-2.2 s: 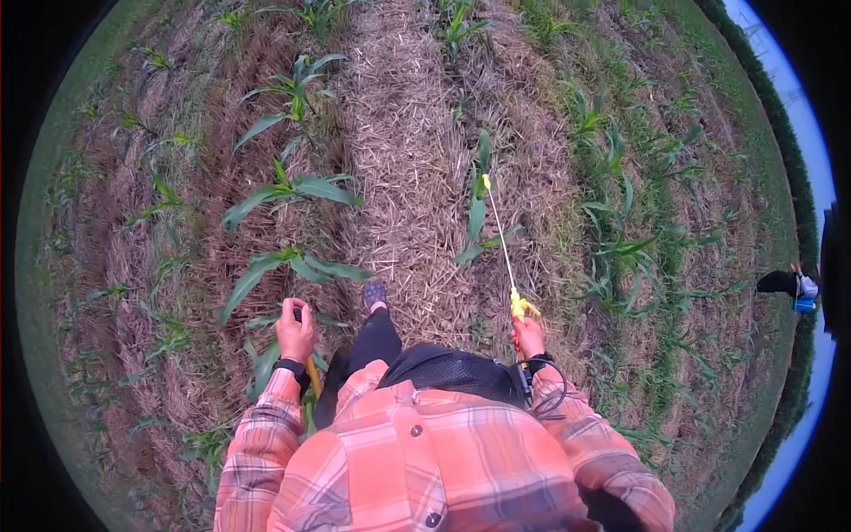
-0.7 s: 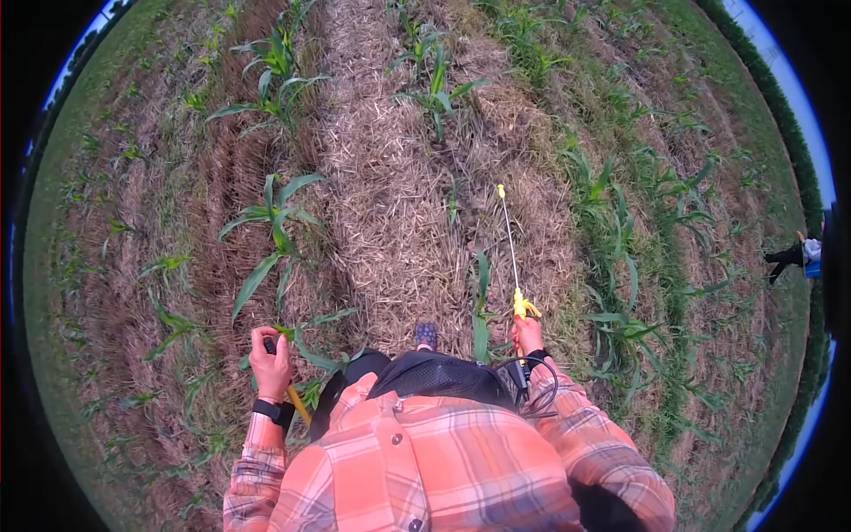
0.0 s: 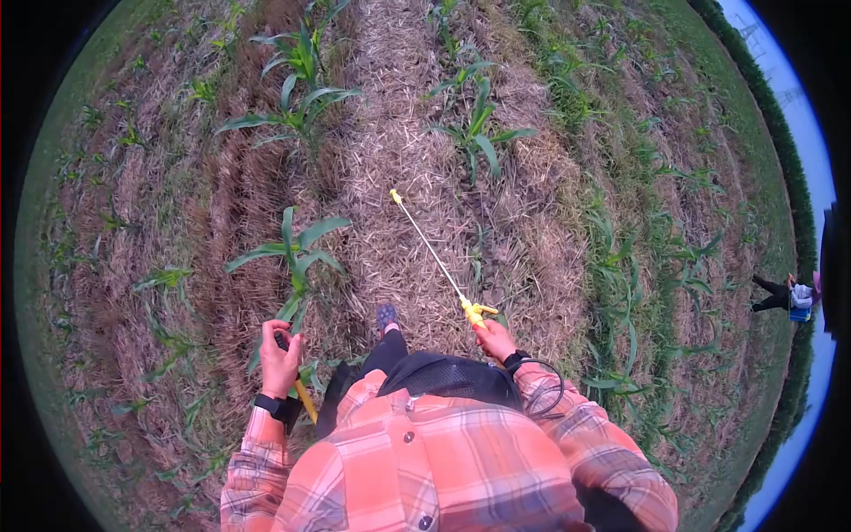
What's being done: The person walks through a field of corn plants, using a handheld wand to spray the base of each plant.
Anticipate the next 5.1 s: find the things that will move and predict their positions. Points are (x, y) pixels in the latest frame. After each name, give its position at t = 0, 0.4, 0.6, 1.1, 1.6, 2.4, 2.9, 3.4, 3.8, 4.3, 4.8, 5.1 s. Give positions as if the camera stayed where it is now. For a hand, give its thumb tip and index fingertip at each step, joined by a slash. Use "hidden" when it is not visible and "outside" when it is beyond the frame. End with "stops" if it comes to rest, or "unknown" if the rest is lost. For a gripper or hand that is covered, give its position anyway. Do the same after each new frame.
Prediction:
spray wand with yellow handle: (452, 283) (380, 277) (388, 251) (479, 153) (505, 111) (372, 70) (439, 33) (496, 24) (437, 0) outside outside outside
yellow pump lever with black grip: (296, 378) (268, 327) (266, 307) (298, 177) (296, 114) (272, 68) (319, 6) outside outside outside outside outside
left hand: (298, 336)/(288, 328) (273, 289)/(263, 278) (267, 265)/(258, 257) (300, 142)/(297, 137) (303, 94)/(300, 86) (279, 55)/(277, 50) outside outside outside outside outside outside
right hand: (475, 327)/(476, 333) (427, 306)/(430, 307) (430, 282)/(434, 285) (492, 188)/(493, 197) (507, 139)/(505, 148) (402, 81)/(406, 90) (452, 48)/(455, 54) (492, 36)/(492, 41) (444, 10)/(445, 12) outside outside outside

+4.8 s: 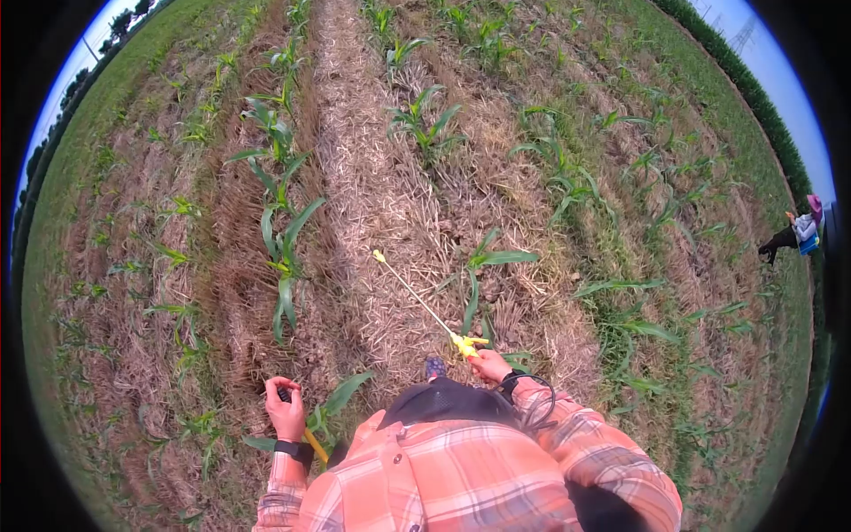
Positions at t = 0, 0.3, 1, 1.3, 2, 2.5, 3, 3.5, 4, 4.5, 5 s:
spray wand with yellow handle: (441, 323) (500, 278) (398, 222) (351, 225) (426, 133) (456, 105) (361, 89) (323, 90) (376, 43) (391, 28) (328, 31)
yellow pump lever with black grip: (303, 428) (305, 395) (254, 302) (250, 272) (282, 157) (282, 129) (254, 109) (253, 89) (277, 49) (277, 35) (270, 30)
left hand: (294, 391)/(288, 385) (294, 359)/(291, 349) (252, 273)/(248, 264) (251, 245)/(246, 238) (282, 141)/(282, 133) (284, 117)/(283, 112) (257, 100)/(256, 96) (256, 82)/(253, 80) (277, 46)/(277, 43) (280, 31)/(278, 30) (274, 27)/(271, 27)
right hand: (468, 357)/(473, 365) (508, 315)/(509, 322) (426, 253)/(430, 262) (388, 242)/(394, 250) (441, 156)/(442, 162) (459, 125)/(457, 132) (375, 99)/(378, 103) (344, 89)/(348, 96) (385, 50)/(385, 54) (392, 35)/(391, 39) (342, 29)/(344, 31)

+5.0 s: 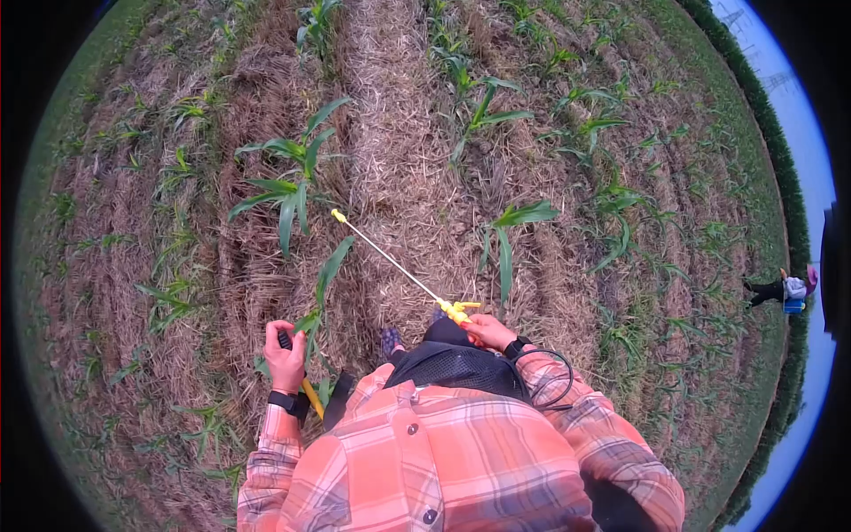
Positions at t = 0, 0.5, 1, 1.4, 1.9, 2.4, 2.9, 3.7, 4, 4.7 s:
spray wand with yellow handle: (424, 289) (440, 223) (516, 161) (470, 123) (379, 110) (435, 58) (494, 44) (378, 6) outside outside
yellow pump lever with black grip: (302, 378) (313, 285) (331, 208) (296, 139) (281, 103) (322, 40) (343, 6) outside outside outside
left hand: (300, 333)/(291, 331) (313, 239)/(304, 236) (331, 168)/(324, 164) (303, 112)/(296, 109) (287, 82)/(281, 80) (325, 27)/(320, 24) outside outside outside outside
right hand: (463, 324)/(467, 332) (474, 255)/(474, 263) (526, 192)/(522, 200) (485, 149)/(483, 157) (417, 123)/(421, 132) (455, 76)/(456, 81) (497, 57)/(493, 64) (404, 7)/(408, 13) (406, 1)/(409, 7) outside

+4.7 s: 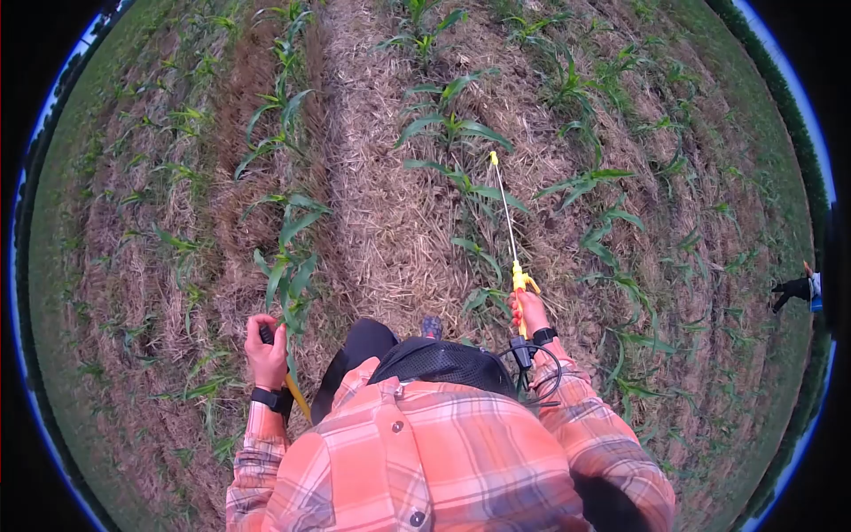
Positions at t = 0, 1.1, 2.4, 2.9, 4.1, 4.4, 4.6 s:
spray wand with yellow handle: (513, 249) (343, 183) (435, 54) (340, 41) outside outside outside
yellow pump lever with black grip: (286, 374) (220, 221) (259, 60) (241, 47) outside outside outside
left hand: (281, 327)/(273, 325) (224, 188)/(218, 188) (267, 47)/(263, 45) (249, 37)/(246, 35) outside outside outside
right hand: (518, 289)/(512, 296) (378, 197)/(385, 206) (439, 69)/(436, 76) (360, 44)/(363, 49) outside outside outside

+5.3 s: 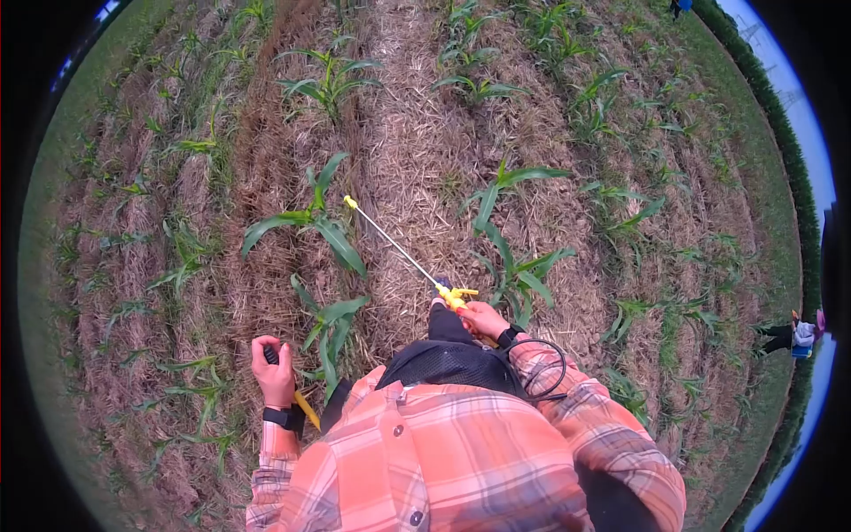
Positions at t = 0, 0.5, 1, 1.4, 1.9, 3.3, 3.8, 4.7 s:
spray wand with yellow handle: (424, 273) (523, 198) (530, 173) (427, 122) (387, 110) (477, 32) (393, 8) outside
yellow pump lever with black grip: (293, 390) (323, 281) (326, 209) (285, 144) (277, 115) (326, 5) outside outside
left hand: (285, 344)/(277, 344) (322, 233)/(315, 228) (328, 171)/(320, 169) (292, 118)/(285, 116) (283, 94)/(277, 93) outside outside outside
right hand: (458, 311)/(461, 319) (530, 235)/(526, 242) (534, 203)/(529, 211) (454, 147)/(457, 157) (420, 123)/(425, 132) (480, 43)/(476, 49) (415, 12)/(418, 17) outside

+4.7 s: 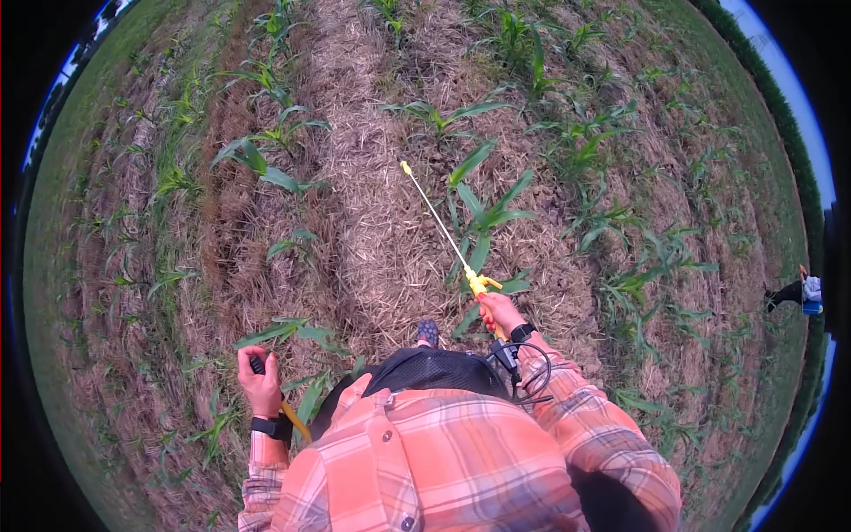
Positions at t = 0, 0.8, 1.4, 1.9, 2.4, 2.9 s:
spray wand with yellow handle: (460, 255) (448, 179) (333, 161) (411, 95) (443, 65) (354, 39)
yellow pump lever with black grip: (281, 399) (224, 277) (209, 212) (250, 109) (248, 81) (227, 69)
left hand: (271, 355)/(263, 354) (228, 238)/(222, 238) (215, 181)/(209, 179) (256, 89)/(251, 87) (256, 66)/(252, 65) (235, 57)/(231, 57)
right hand: (481, 296)/(478, 303) (456, 215)/(453, 224) (368, 177)/(374, 185) (428, 115)/(426, 123) (445, 83)/(442, 90) (365, 49)/(366, 55)

